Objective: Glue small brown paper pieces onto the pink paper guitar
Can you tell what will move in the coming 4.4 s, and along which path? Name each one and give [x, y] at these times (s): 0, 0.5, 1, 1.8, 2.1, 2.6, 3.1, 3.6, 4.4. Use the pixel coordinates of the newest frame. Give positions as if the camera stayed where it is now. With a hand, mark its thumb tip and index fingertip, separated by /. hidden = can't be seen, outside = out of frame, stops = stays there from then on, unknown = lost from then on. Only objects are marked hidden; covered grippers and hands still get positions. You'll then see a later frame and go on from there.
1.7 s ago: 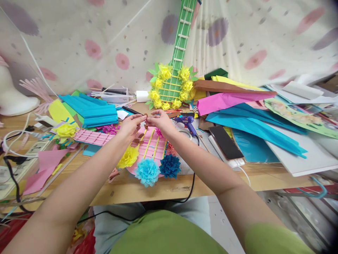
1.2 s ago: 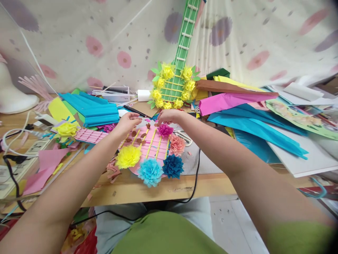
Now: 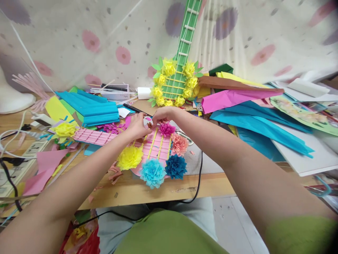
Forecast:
left hand: [150, 130]/[147, 117] [152, 128]/[151, 114] [153, 127]/[152, 112] [149, 125]/[154, 110] [148, 125]/[152, 111] [137, 116]/[136, 102] [129, 128]/[130, 118] [134, 131]/[136, 123] [134, 129]/[134, 122]

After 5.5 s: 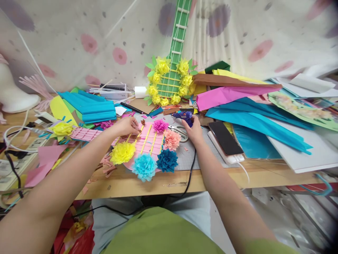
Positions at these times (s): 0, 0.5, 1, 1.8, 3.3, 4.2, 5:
purple hot glue gun: [185, 116] [186, 116] [186, 116] [185, 117] [192, 111] [161, 118] [161, 117]
small brown paper piece: hidden hidden hidden [133, 115] [137, 125] [141, 125] [140, 125]
left hand: [141, 135]/[137, 127] [139, 131]/[135, 126] [136, 129]/[134, 124] [133, 123]/[134, 118] [138, 125]/[133, 122] [142, 126]/[136, 120] [143, 126]/[136, 120]
right hand: [182, 120]/[188, 117] [181, 121]/[188, 118] [181, 122]/[190, 117] [183, 123]/[192, 118] [186, 116]/[190, 116] [155, 126]/[157, 124] [156, 124]/[157, 121]

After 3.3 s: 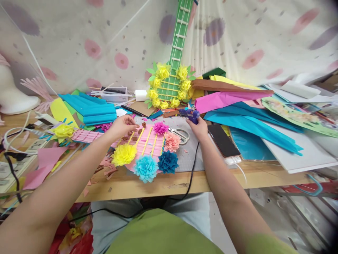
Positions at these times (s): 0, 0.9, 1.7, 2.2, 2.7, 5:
purple hot glue gun: [191, 114] [161, 121] [161, 119] [183, 109] [184, 119] [185, 119]
right hand: [185, 119]/[189, 119] [156, 128]/[158, 126] [157, 126]/[158, 124] [176, 113]/[178, 119] [180, 122]/[186, 120] [146, 125]/[142, 117]

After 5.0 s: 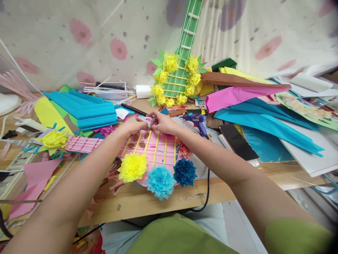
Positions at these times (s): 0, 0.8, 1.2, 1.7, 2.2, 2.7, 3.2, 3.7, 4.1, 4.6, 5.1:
small brown paper piece: [149, 127] [151, 127] [152, 128] [153, 128] [148, 137] stops
right hand: [153, 127]/[148, 118] [153, 127]/[148, 118] [159, 122]/[158, 112] [199, 116]/[203, 110] [211, 120]/[208, 121] [198, 124]/[199, 123] [197, 125]/[199, 123] [196, 127]/[203, 120] [194, 128]/[202, 121] [193, 128]/[202, 122] [211, 121]/[221, 114]

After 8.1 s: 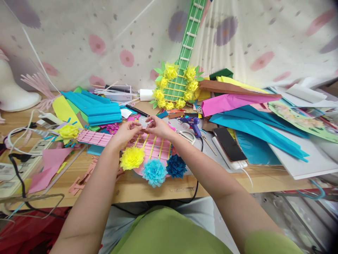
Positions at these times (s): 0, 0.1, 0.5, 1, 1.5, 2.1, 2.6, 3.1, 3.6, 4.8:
left hand: [144, 128]/[141, 126] [145, 127]/[142, 126] [145, 133]/[145, 125] [151, 126]/[147, 124] [144, 129]/[142, 122] [144, 130]/[143, 124] [158, 128]/[153, 121] [157, 133]/[150, 120] [159, 136]/[151, 124] [150, 126]/[140, 118]
right hand: [145, 131]/[146, 123] [146, 130]/[146, 123] [149, 129]/[149, 121] [149, 128]/[149, 120] [152, 131]/[148, 124] [153, 133]/[151, 125] [153, 126]/[160, 120] [155, 128]/[161, 121] [156, 129]/[160, 122] [190, 107]/[193, 106]

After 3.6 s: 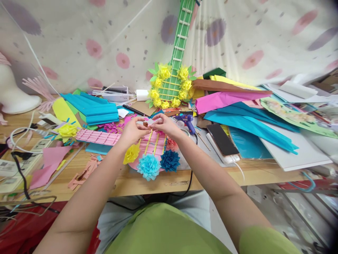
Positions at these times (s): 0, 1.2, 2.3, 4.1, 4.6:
purple hot glue gun: [186, 120] [186, 120] [169, 119] [167, 120] [191, 112]
small brown paper piece: [146, 124] [145, 124] [144, 127] [145, 127] [134, 110]
left hand: [153, 132]/[146, 121] [144, 123]/[134, 116] [148, 130]/[138, 119] [148, 129]/[140, 120] [133, 112]/[135, 107]
right hand: [150, 126]/[153, 120] [181, 104]/[185, 103] [164, 127]/[167, 126] [162, 129]/[165, 128] [184, 116]/[186, 121]

